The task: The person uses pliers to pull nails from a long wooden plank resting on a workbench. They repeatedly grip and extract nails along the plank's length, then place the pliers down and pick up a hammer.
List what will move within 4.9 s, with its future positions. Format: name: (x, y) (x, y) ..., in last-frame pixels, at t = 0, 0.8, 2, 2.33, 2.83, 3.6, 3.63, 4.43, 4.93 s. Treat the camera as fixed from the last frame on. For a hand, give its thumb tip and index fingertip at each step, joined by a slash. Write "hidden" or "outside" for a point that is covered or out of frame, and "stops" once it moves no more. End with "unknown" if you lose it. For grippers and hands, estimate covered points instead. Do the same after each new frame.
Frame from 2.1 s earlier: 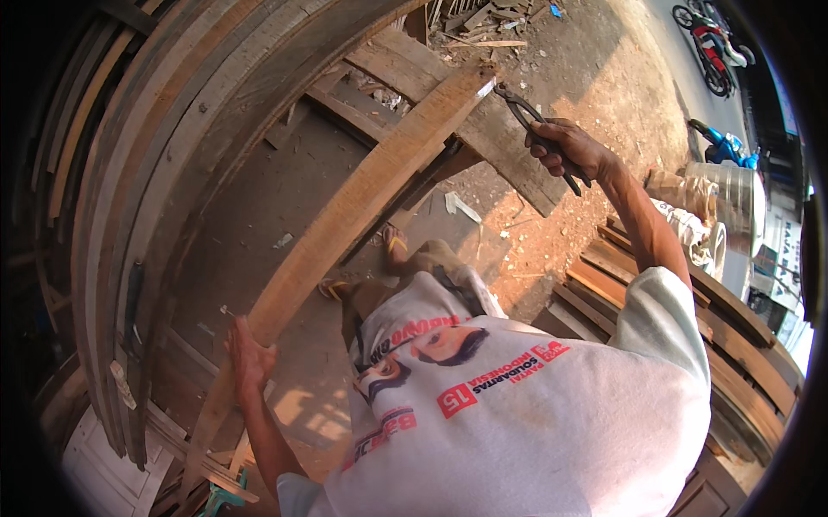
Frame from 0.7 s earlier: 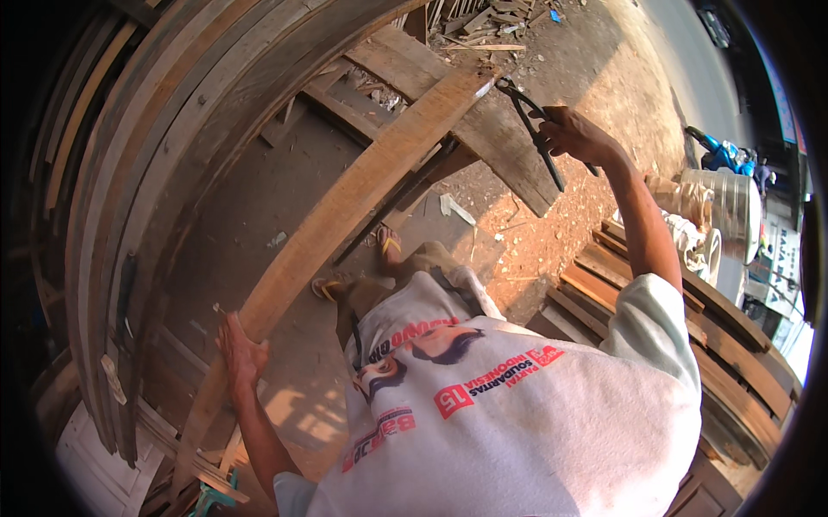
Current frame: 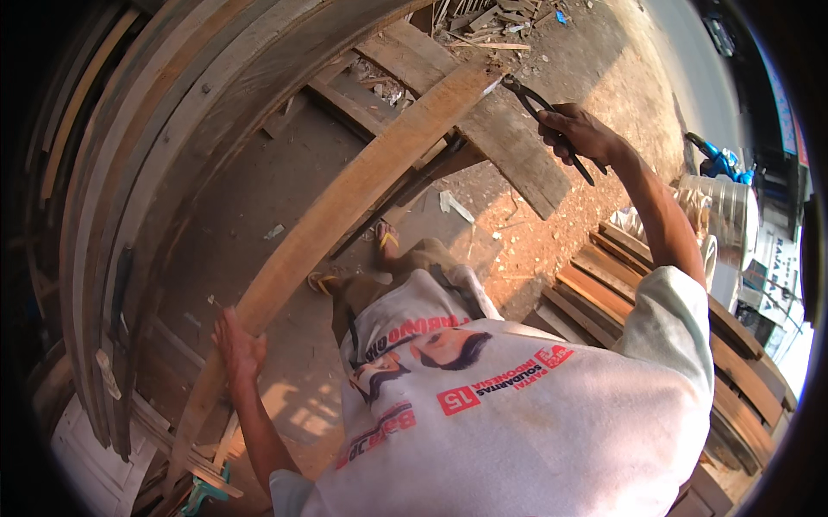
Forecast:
black metal pincer pliers: (546, 120) (450, 207) hidden hidden (434, 258) (379, 294) (375, 295) (366, 333) (291, 394)
long brown wooden plank: (256, 308) (251, 320) (236, 323) (261, 294) (261, 294) (261, 294) (261, 294) (247, 318) (230, 369)
left hand: (261, 337)/(233, 309) (277, 304)/(244, 294) (201, 406)/(213, 385) (244, 327)/(256, 303) (338, 281)/(352, 270) (201, 400)/(179, 384) (203, 407)/(177, 389) (220, 404)/(202, 392) (224, 418)/(190, 391)
right hand: (539, 110)/(545, 133) (447, 197)/(439, 199) (397, 229)/(410, 228) (397, 229)/(411, 227) (431, 269)/(438, 277) (374, 306)/(370, 293) (373, 311)/(370, 295) (369, 345)/(363, 326) (297, 410)/(294, 385)

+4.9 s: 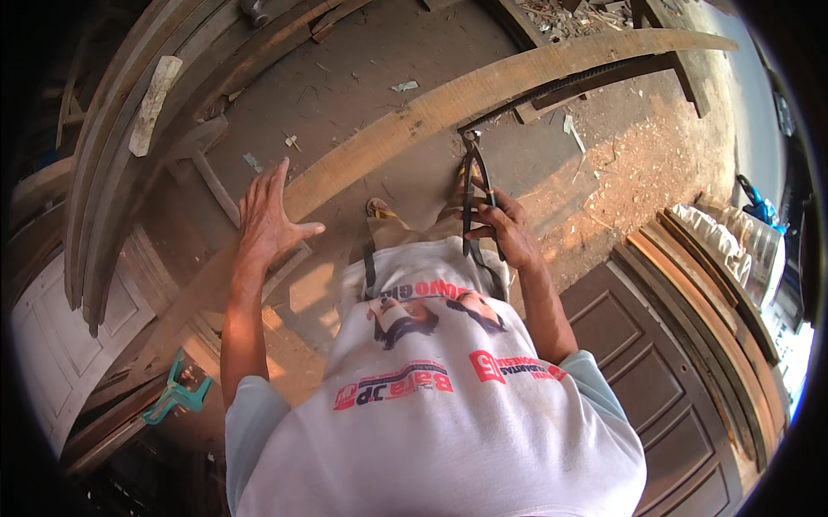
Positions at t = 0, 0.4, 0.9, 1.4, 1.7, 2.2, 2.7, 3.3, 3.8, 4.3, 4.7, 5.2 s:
black metal pincer pliers: (476, 185) (429, 202) (436, 197) (463, 162) (479, 158) (509, 136) (514, 138) (418, 208) (424, 199) (404, 210) (361, 225) (400, 224)
long brown wooden plank: (382, 140) (368, 150) (366, 151) (378, 140) (386, 136) (379, 124) (375, 132) (364, 137) (355, 142) (351, 148) (335, 161) (320, 173)
left hand: (313, 226)/(285, 161) (313, 213)/(291, 170) (315, 211)/(291, 168) (308, 214)/(286, 174) (304, 217)/(282, 179) (302, 214)/(279, 177) (308, 207)/(283, 171) (309, 207)/(282, 170) (307, 210)/(280, 173) (304, 213)/(278, 177) (304, 225)/(274, 171) (271, 241)/(244, 206)
right hand: (486, 204)/(475, 181) (439, 230)/(428, 205) (440, 215)/(436, 201) (475, 178)/(481, 172) (488, 163)/(485, 168) (501, 146)/(493, 145) (504, 147)/(500, 145) (424, 216)/(409, 202) (436, 198)/(410, 195) (401, 202)/(389, 220) (354, 223)/(347, 225) (403, 245)/(398, 217)

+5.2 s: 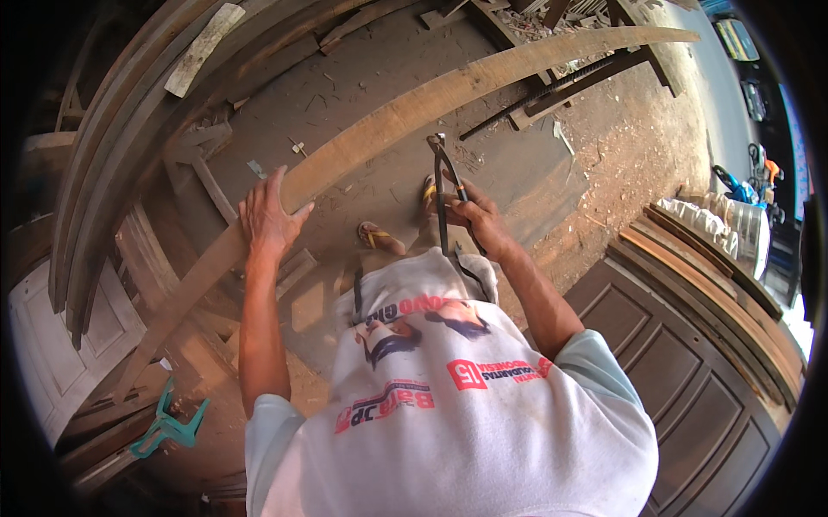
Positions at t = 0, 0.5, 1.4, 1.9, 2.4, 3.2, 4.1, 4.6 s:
black metal pincer pliers: (449, 184) (452, 169) (467, 162) (417, 192) (414, 188) (431, 176) (428, 196) (408, 198)
long brown wooden plank: (366, 137) (370, 137) (366, 145) (360, 146) (364, 142) (363, 140) (355, 146) (350, 149)
right hand: (456, 201)/(444, 181) (462, 186)/(448, 171) (488, 175)/(474, 166) (429, 215)/(423, 194) (421, 211)/(418, 189) (436, 208)/(435, 188) (429, 227)/(427, 204) (417, 223)/(408, 202)

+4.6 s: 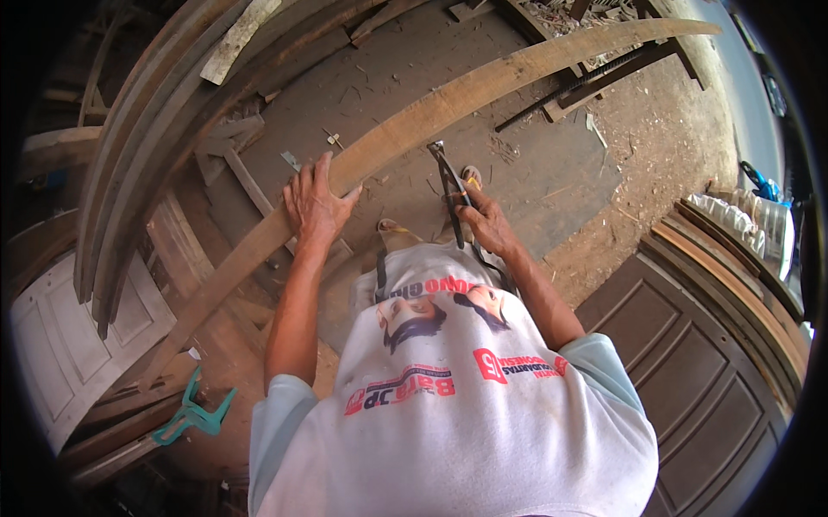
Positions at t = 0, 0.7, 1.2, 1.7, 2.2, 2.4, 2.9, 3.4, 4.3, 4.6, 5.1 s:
black metal pincer pliers: (453, 185) (456, 177) (474, 143) (469, 136) (476, 215) (519, 181) (499, 187) (498, 175) (502, 171) (520, 158) (475, 196)
long brown wooden plank: (395, 136) (392, 138) (391, 138) (368, 153) (389, 145) (396, 136) (409, 151) (409, 149) (410, 151) (411, 149) (410, 144)
left hand: (354, 189)/(327, 152) (355, 189)/(329, 150) (357, 193)/(329, 149) (273, 261)/(242, 227) (269, 264)/(248, 226) (267, 263)/(251, 219) (350, 221)/(337, 169) stops
right hand: (463, 210)/(453, 190) (467, 201)/(454, 176) (497, 150)/(476, 135) (500, 133)/(482, 126) (479, 233)/(479, 243) (519, 194)/(509, 195) (511, 205)/(503, 201) (508, 195)/(501, 194) (509, 189)/(510, 192) (515, 194)/(514, 176) (499, 216)/(496, 178)

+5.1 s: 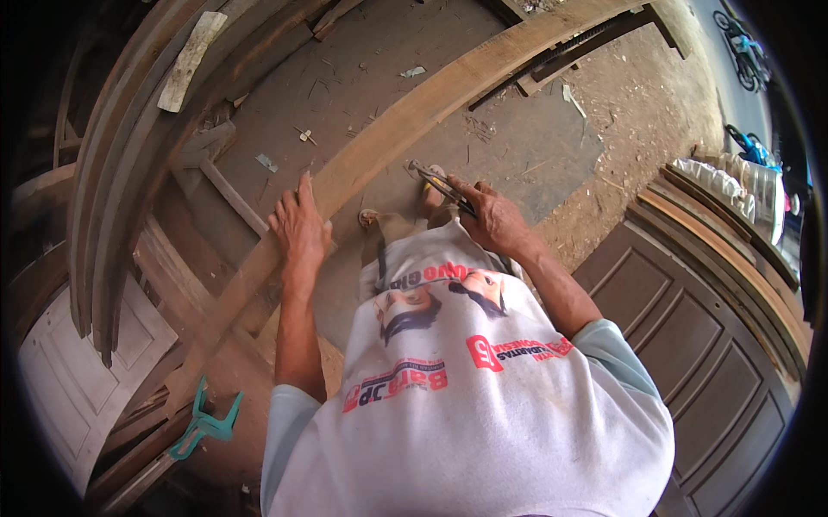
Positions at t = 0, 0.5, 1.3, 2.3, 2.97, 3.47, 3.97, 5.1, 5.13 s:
black metal pincer pliers: (445, 189) (465, 181) (459, 169) (468, 168) (465, 170) (472, 163) (467, 175) (438, 185) (435, 183)
right hand: (471, 206)/(466, 168) (470, 204)/(467, 187) (475, 186)/(454, 164) (483, 167)/(463, 171) (477, 168)/(454, 173) (489, 164)/(463, 173) (479, 176)/(456, 178) (430, 185)/(421, 201) (425, 186)/(416, 200)

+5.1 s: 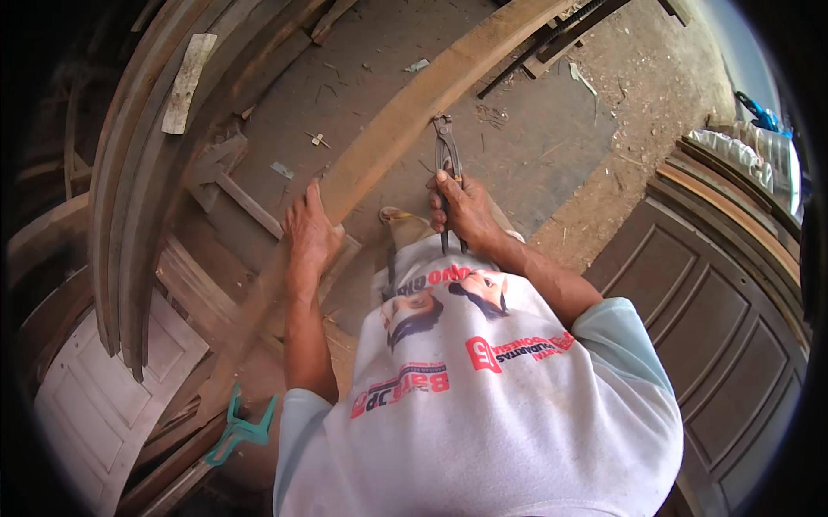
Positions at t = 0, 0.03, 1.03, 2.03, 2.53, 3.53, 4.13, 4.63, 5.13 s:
black metal pincer pliers: (448, 171) (444, 170) (452, 157) (437, 191) (437, 185) (465, 181) (412, 216) (410, 215) (432, 173)
long brown wooden plank: (380, 141) (379, 142) (382, 135) (373, 150) (372, 155) (383, 148) (350, 184) (348, 187) (364, 174)
left hand: (333, 231)/(310, 182) (333, 230)/(310, 181) (333, 220)/(313, 173) (343, 215)/(322, 170) (344, 212)/(324, 170) (349, 219)/(320, 177) (319, 257)/(281, 228) (322, 255)/(283, 227) (317, 261)/(281, 235)
right hand: (439, 172)/(432, 188) (434, 173)/(427, 188) (474, 177)/(461, 140) (455, 205)/(444, 201) (448, 204)/(437, 190) (467, 189)/(457, 193) (428, 243)/(421, 223) (419, 236)/(422, 227) (457, 163)/(457, 160)

